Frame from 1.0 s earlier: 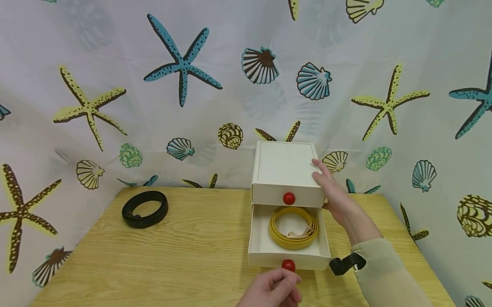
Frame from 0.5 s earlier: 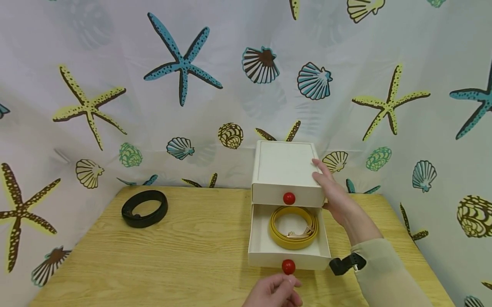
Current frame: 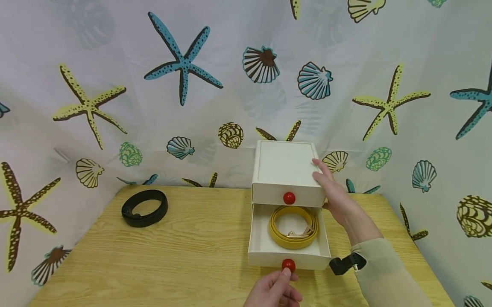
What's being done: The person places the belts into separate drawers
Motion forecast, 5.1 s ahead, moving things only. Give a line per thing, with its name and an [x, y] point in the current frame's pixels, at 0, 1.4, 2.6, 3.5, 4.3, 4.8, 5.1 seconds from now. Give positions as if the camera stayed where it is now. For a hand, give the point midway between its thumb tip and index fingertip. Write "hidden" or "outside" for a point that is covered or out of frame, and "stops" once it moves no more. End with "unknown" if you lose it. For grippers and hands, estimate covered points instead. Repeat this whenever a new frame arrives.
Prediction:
white drawer with red knob: [288, 258] [288, 250] [288, 232] [287, 221] [286, 214] stops
left hand: [277, 261] [274, 249] [275, 231] [274, 219] [273, 213] stops

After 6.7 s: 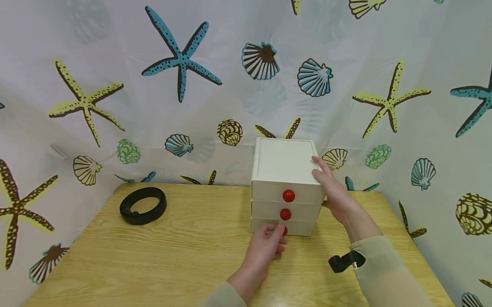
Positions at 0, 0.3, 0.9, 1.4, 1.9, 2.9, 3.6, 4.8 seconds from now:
white drawer with red knob: [286, 228] [286, 228] [287, 227] [288, 227] [288, 228] [288, 226] [288, 230] [292, 241]
left hand: [266, 218] [266, 220] [269, 223] [270, 223] [271, 223] [270, 223] [270, 226] [271, 237]

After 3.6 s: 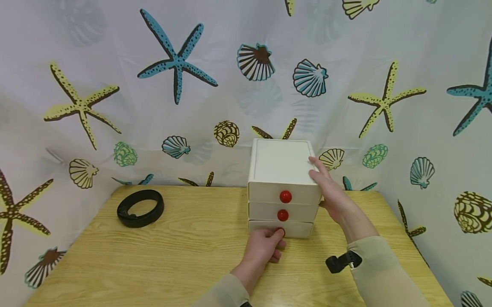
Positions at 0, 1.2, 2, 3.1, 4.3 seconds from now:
white drawer with red knob: [281, 229] [282, 240] [282, 252] [284, 266] [283, 271]
left hand: [268, 227] [269, 238] [268, 251] [270, 265] [268, 271]

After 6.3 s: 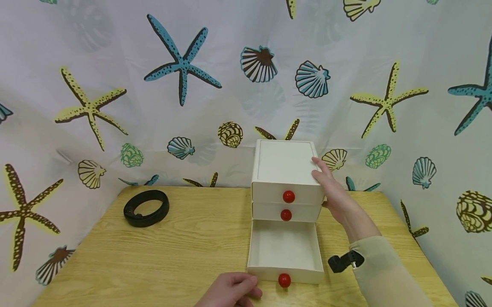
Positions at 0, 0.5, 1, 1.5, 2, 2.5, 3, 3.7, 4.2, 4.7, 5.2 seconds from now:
left hand: [245, 268] [227, 262] [207, 238] [197, 222] [187, 211] [179, 206] [171, 200] [159, 197] [158, 198] [159, 199] [159, 202]

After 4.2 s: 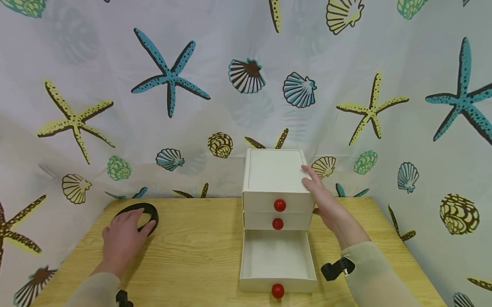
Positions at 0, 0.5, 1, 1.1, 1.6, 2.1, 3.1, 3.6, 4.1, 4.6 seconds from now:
coiled black belt: [135, 219] [135, 219] [135, 220] [134, 220] [134, 221] [135, 222] [141, 221] [159, 216] [182, 212] [197, 214]
left hand: [147, 209] [149, 211] [149, 214] [149, 214] [148, 217] [148, 219] [151, 217] [167, 214] [186, 212] [200, 216]

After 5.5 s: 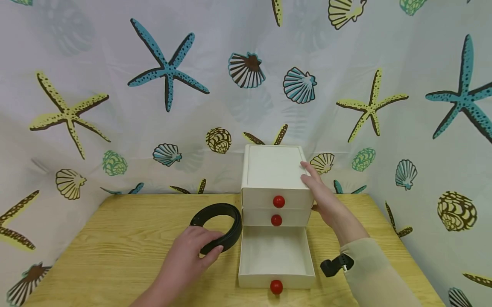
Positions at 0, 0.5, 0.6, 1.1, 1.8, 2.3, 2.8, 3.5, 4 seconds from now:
coiled black belt: [215, 228] [231, 240] [235, 242] [257, 252] [271, 254] [273, 252] [274, 249] stops
left hand: [214, 234] [227, 246] [229, 248] [249, 259] [261, 259] [264, 256] [265, 250] stops

